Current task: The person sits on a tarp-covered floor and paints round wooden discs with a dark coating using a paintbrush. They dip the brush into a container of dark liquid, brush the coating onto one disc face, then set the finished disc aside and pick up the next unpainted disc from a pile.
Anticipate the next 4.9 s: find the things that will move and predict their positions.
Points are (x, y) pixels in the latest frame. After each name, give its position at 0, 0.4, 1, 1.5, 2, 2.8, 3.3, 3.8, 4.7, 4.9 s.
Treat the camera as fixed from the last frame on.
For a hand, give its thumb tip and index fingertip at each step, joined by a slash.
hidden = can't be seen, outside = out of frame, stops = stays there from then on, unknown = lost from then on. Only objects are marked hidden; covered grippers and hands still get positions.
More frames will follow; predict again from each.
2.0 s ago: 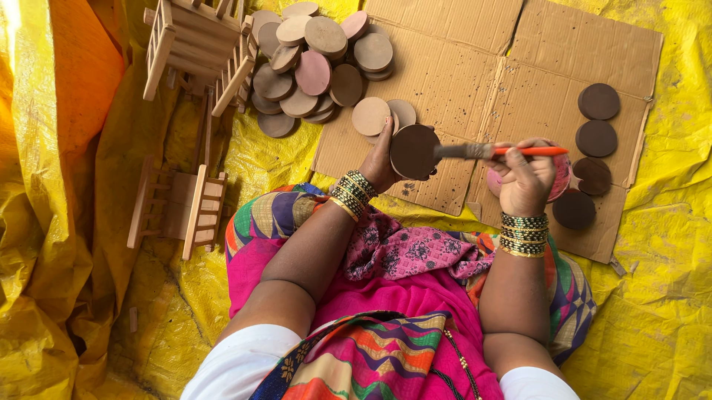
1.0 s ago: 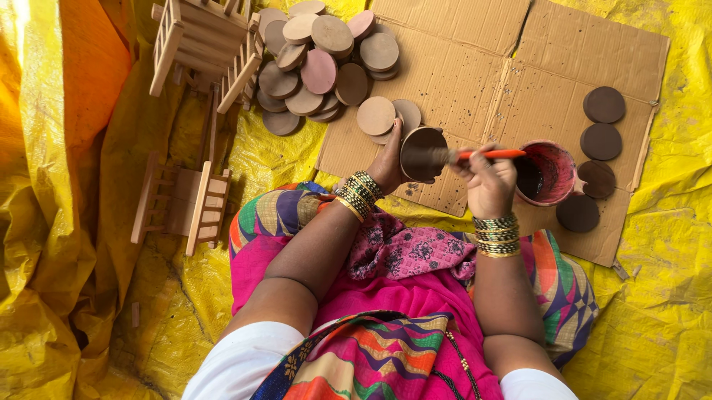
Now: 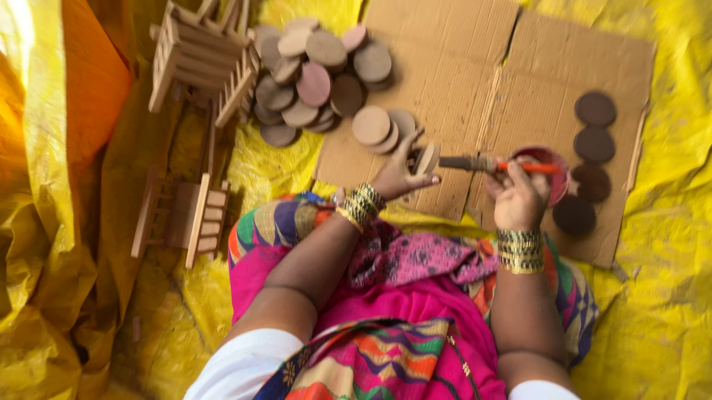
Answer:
dark-coated wooden disc: (427, 161) (428, 167) (434, 167) (432, 167) (432, 170) (428, 163) (427, 164) (429, 167) (432, 174) (436, 179)
orange-handled paintbrush: (498, 166) (488, 163) (494, 155) (494, 156) (499, 162) (500, 169) (501, 175) (493, 182) (512, 172) (513, 160)
left hand: (437, 184)/(420, 127) (438, 191)/(426, 134) (440, 192)/(432, 138) (438, 190)/(428, 134) (435, 195)/(426, 137) (436, 189)/(422, 132) (438, 195)/(422, 130) (439, 197)/(424, 132) (439, 210)/(436, 137) (439, 215)/(439, 142)
right hand: (516, 164)/(520, 160) (504, 159)/(510, 154) (512, 154)/(516, 148) (512, 154)/(516, 150) (515, 162)/(520, 160) (515, 169)/(521, 163) (514, 172)/(522, 167) (499, 180)/(513, 174) (525, 170)/(535, 164) (526, 155)/(533, 153)

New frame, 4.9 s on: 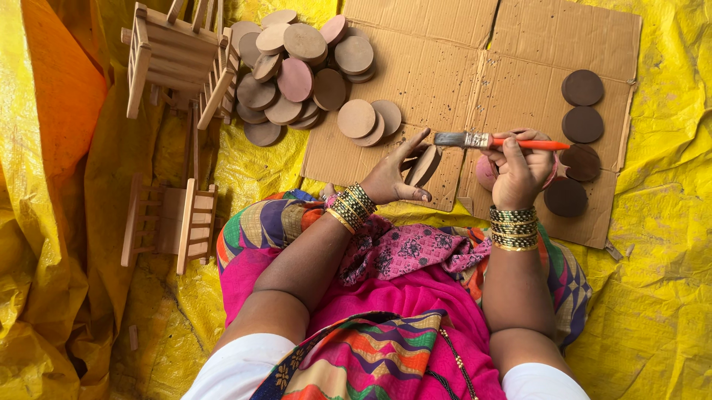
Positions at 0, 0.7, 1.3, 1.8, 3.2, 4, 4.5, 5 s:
dark-coated wooden disc: (424, 166) (422, 163) (424, 158) (414, 153) (401, 157) (395, 149) (393, 146) (387, 139)
orange-handled paintbrush: (500, 142) (494, 148) (500, 141) (496, 143) (445, 165) (453, 172) stops
left hand: (428, 202)/(425, 128) (420, 195)/(420, 125) (418, 187)/(422, 124) (411, 156)/(417, 120) (399, 129)/(398, 129) (376, 119)/(390, 129) (375, 119)/(391, 131) (358, 121)/(391, 131)
right hand: (512, 137)/(519, 134) (512, 144)/(517, 138) (517, 140)/(522, 135) (514, 143)/(520, 138) (450, 169)/(460, 163) (456, 177)/(468, 174) (449, 180)/(461, 177) (452, 178)/(463, 175)

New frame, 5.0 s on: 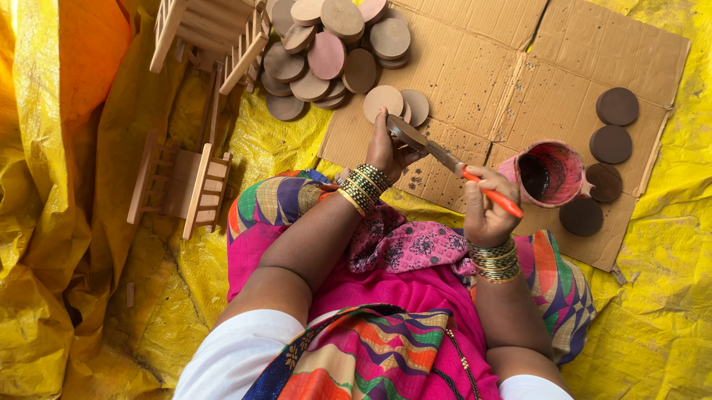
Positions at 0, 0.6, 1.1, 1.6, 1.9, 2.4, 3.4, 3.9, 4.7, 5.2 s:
dark-coated wooden disc: (407, 132) (406, 131) (404, 130) (409, 132) (417, 139) (437, 142) (411, 139) (409, 135) (396, 122) (404, 121)
orange-handled paintbrush: (469, 176) (460, 180) (485, 172) (495, 164) (523, 157) (505, 164) (492, 163) (485, 159) (487, 160) (475, 173)
left hand: (381, 109)/(412, 125) (377, 110)/(416, 122) (375, 108)/(414, 109) (381, 111)/(423, 116) (404, 116)/(419, 122) (438, 157)/(450, 130) (408, 145)/(413, 133) (395, 138)/(400, 119) (379, 122)/(398, 112) (388, 119)/(402, 120)
right hand: (472, 182)/(484, 181) (463, 186)/(476, 186) (488, 181)/(502, 180) (500, 170)/(516, 169) (530, 162)/(542, 161) (519, 166)/(531, 161) (509, 165)/(515, 163) (501, 165)/(509, 161) (502, 166)/(511, 162) (484, 177)/(496, 173)

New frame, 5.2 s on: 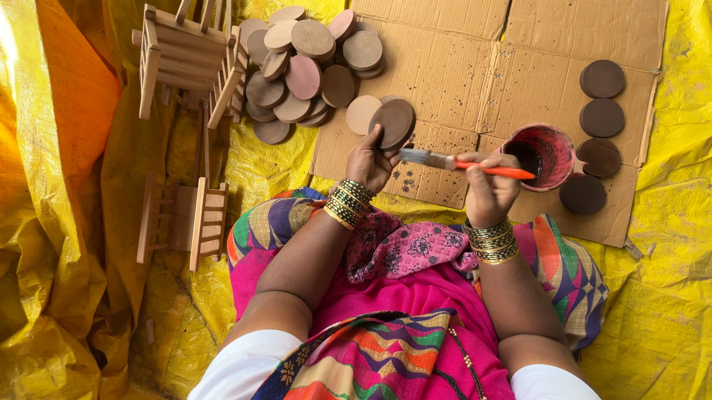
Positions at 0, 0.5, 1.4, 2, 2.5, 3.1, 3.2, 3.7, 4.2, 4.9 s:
dark-coated wooden disc: (392, 124) (400, 129) (410, 130) (415, 137) (418, 133) (420, 139) (415, 136) (419, 141) (426, 149) (421, 146)
orange-handled paintbrush: (466, 166) (475, 160) (501, 150) (465, 157) (486, 144) (469, 147) (474, 148) (488, 142) (481, 138) (492, 143)
left hand: (376, 125)/(390, 123) (384, 128)/(400, 127) (394, 130)/(408, 127) (403, 127)/(420, 139) (393, 127)/(434, 127) (396, 137)/(430, 130) (392, 132)/(426, 127) (395, 139)/(433, 135) (405, 143)/(438, 142) (400, 139)/(435, 141)
right hand: (475, 168)/(487, 162) (485, 164)/(498, 160) (507, 152)/(517, 151) (471, 161)/(482, 157) (499, 149)/(512, 144) (487, 150)/(490, 144) (493, 147)/(495, 143) (503, 140)/(509, 137) (500, 142)/(507, 139) (507, 143)/(514, 138)

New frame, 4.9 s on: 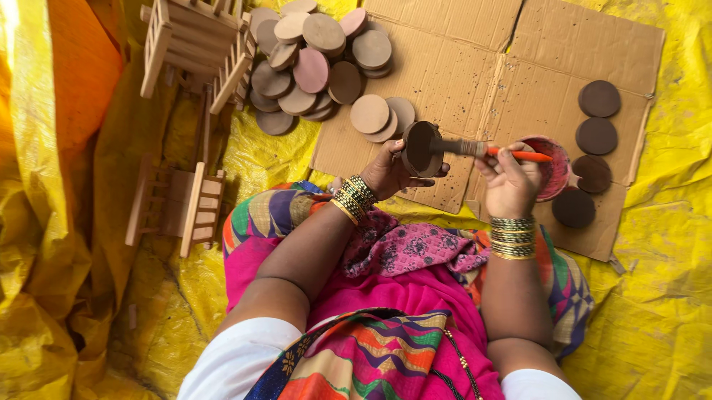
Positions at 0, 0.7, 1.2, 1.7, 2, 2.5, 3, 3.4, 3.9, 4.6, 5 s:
dark-coated wooden disc: (422, 149) (420, 152) (418, 152) (420, 154) (424, 159) (419, 155) (420, 156) (422, 160) (418, 156) (425, 167) (426, 163)
orange-handled paintbrush: (491, 151) (466, 161) (468, 166) (473, 168) (480, 154) (484, 165) (494, 167) (507, 157) (507, 155) (491, 156) (522, 159)
left hand: (401, 139)/(435, 145) (400, 138)/(437, 146) (398, 136)/(432, 145) (398, 139)/(430, 144) (403, 144)/(440, 156) (397, 137)/(438, 149) (398, 136)/(439, 150) (400, 139)/(441, 152) (394, 136)/(438, 146) (405, 148)/(441, 163) (406, 146)/(442, 154)
right hand: (505, 152)/(513, 147) (483, 161)/(487, 155) (485, 164)/(488, 159) (489, 165)/(492, 160) (497, 157)/(502, 152) (501, 163)/(506, 157) (509, 167)/(516, 158) (524, 157)/(532, 150) (522, 153)/(530, 148) (506, 157)/(514, 152) (538, 159)/(547, 155)

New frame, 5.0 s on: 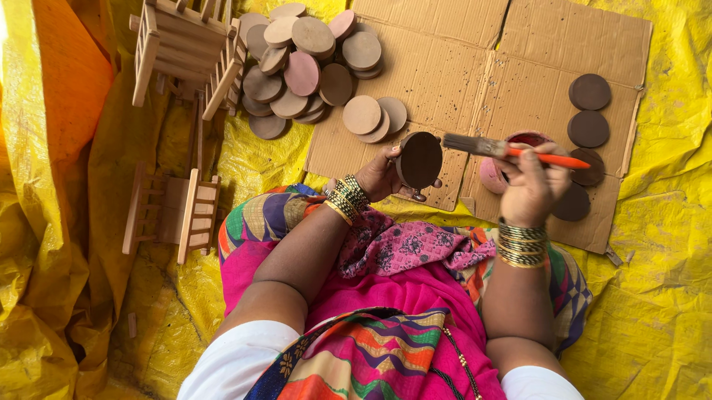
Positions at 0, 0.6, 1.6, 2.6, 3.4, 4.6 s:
dark-coated wooden disc: (419, 160) (410, 143) (416, 151) (428, 150) (416, 158) (407, 152)
orange-handled paintbrush: (514, 152) (488, 162) (486, 155) (490, 143) (480, 154) (497, 164)
left hand: (399, 144)/(435, 150) (390, 133)/(421, 143) (393, 141)/(426, 143) (409, 138)/(440, 147) (395, 144)/(431, 149) (397, 152)/(403, 130)
right hand: (530, 151)/(538, 147) (501, 158)/(506, 154) (499, 150)/(504, 146) (504, 142)/(510, 139) (495, 151)/(502, 147) (512, 165)/(520, 160)

